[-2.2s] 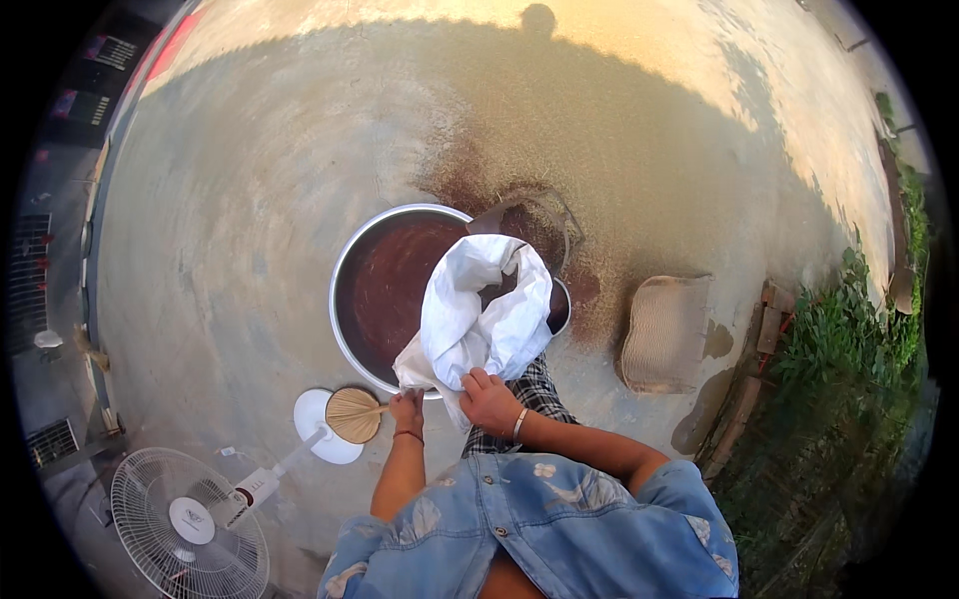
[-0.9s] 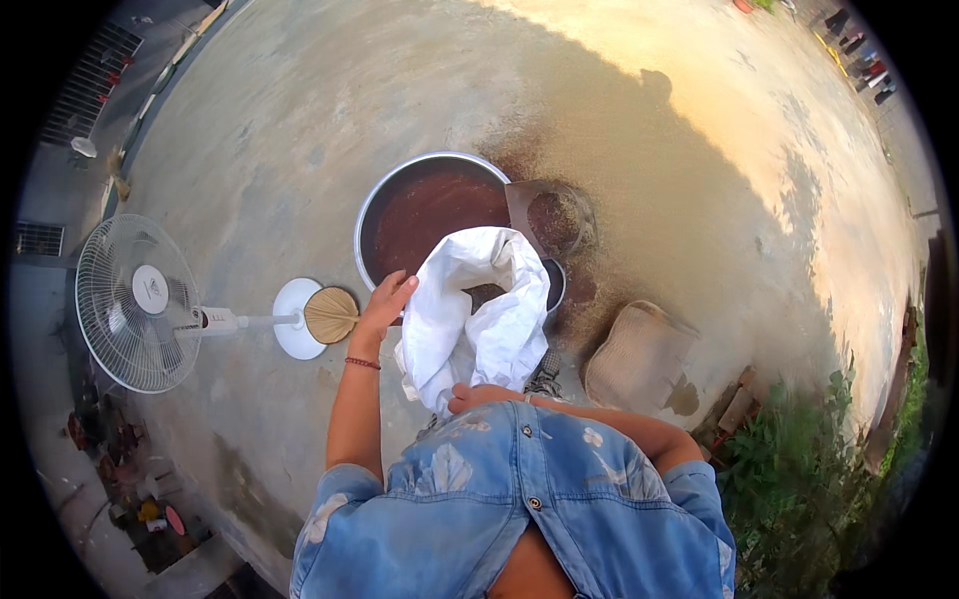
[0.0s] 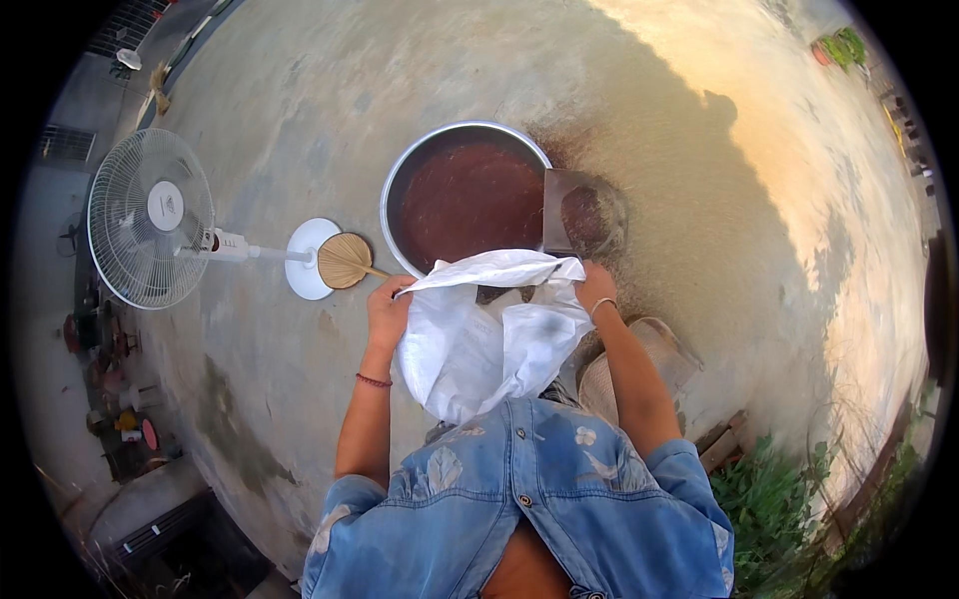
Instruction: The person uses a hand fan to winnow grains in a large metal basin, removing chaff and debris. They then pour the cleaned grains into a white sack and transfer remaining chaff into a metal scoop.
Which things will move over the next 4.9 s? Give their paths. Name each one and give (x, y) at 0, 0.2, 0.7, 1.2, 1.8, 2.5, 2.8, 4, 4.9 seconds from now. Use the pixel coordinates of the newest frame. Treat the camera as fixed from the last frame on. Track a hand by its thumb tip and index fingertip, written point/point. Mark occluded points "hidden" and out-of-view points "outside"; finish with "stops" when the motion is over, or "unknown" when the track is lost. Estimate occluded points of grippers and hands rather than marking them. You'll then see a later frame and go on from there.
white woven sack: (487, 329) (483, 326) (484, 316) (446, 305) (413, 293) (377, 325) (355, 338) (355, 282) (355, 282)
metal scoop with strap handle: (581, 213) (581, 213) (581, 213) (581, 213) (581, 213) (581, 213) (581, 213) (572, 228) (626, 171)
left hand: (407, 296)/(412, 284) (385, 280)/(390, 270) (430, 262)/(435, 251) (390, 224)/(397, 213) (338, 220)/(344, 209) (268, 315)/(267, 301) (283, 341)/(282, 336) (454, 432)/(441, 430) (602, 266)/(614, 256)
right hand: (578, 282)/(583, 274) (583, 289)/(584, 280) (572, 284)/(586, 276) (554, 297)/(566, 278) (527, 304)/(543, 276) (477, 324)/(493, 299) (514, 357)/(525, 348) (604, 223)/(611, 227) (718, 149)/(716, 166)

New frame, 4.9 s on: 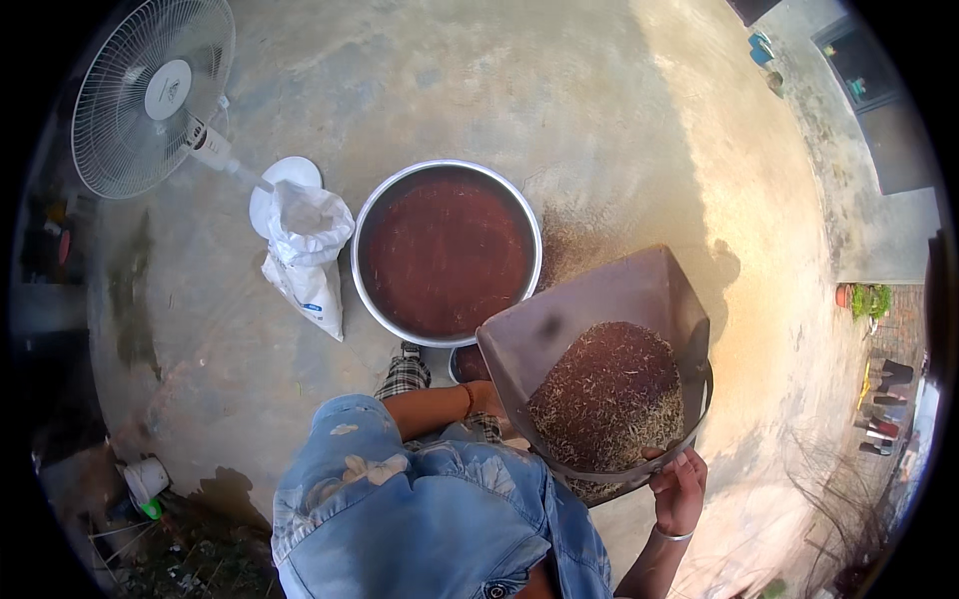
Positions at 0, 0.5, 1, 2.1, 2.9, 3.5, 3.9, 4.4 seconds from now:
metal scoop with strap handle: (599, 374) (636, 360) (659, 353) (805, 307) (772, 345) (772, 351) (755, 350) (749, 337)
left hand: (520, 428)/(535, 419) (592, 417)/(617, 434) (599, 416)/(627, 436) (654, 570)/(759, 488) (616, 561)/(729, 484) (620, 563)/(744, 445) (613, 571)/(722, 483) (593, 571)/(703, 484)
right hand: (682, 453)/(669, 460) (753, 491)/(769, 431) (740, 438)/(784, 399) unknown

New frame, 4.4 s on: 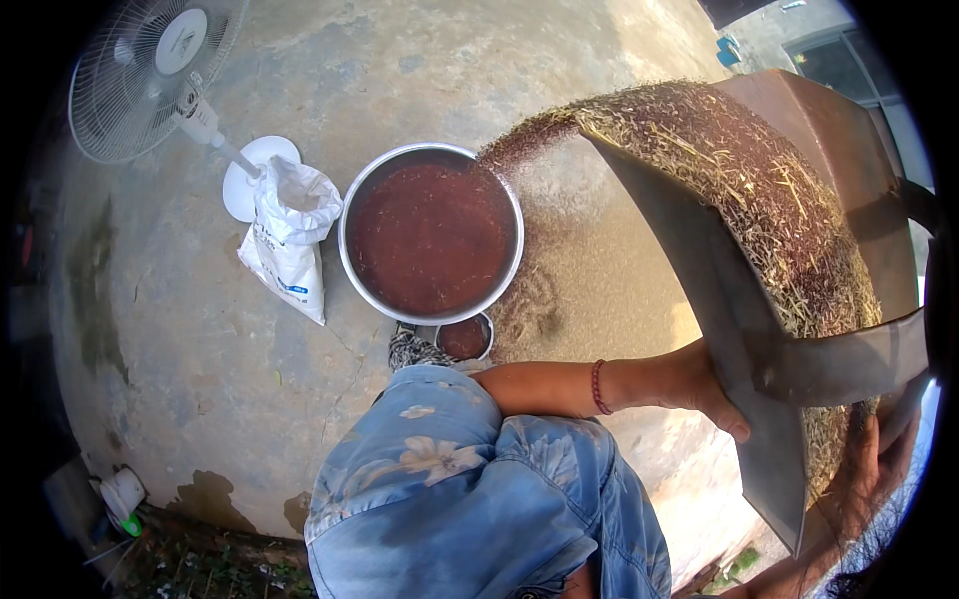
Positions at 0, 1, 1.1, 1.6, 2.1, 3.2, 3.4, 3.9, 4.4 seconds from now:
metal scoop with strap handle: (772, 285) (762, 274) (761, 272) (755, 267) (754, 264) (752, 253) (752, 255) (752, 258) (753, 263)
left hand: (741, 446)/(781, 371) (726, 449)/(776, 358) (730, 448)/(774, 365) (729, 447)/(766, 386) (718, 449)/(762, 374) (722, 433)/(762, 367) (723, 432)/(764, 367) (722, 437)/(764, 373) (725, 443)/(765, 382)

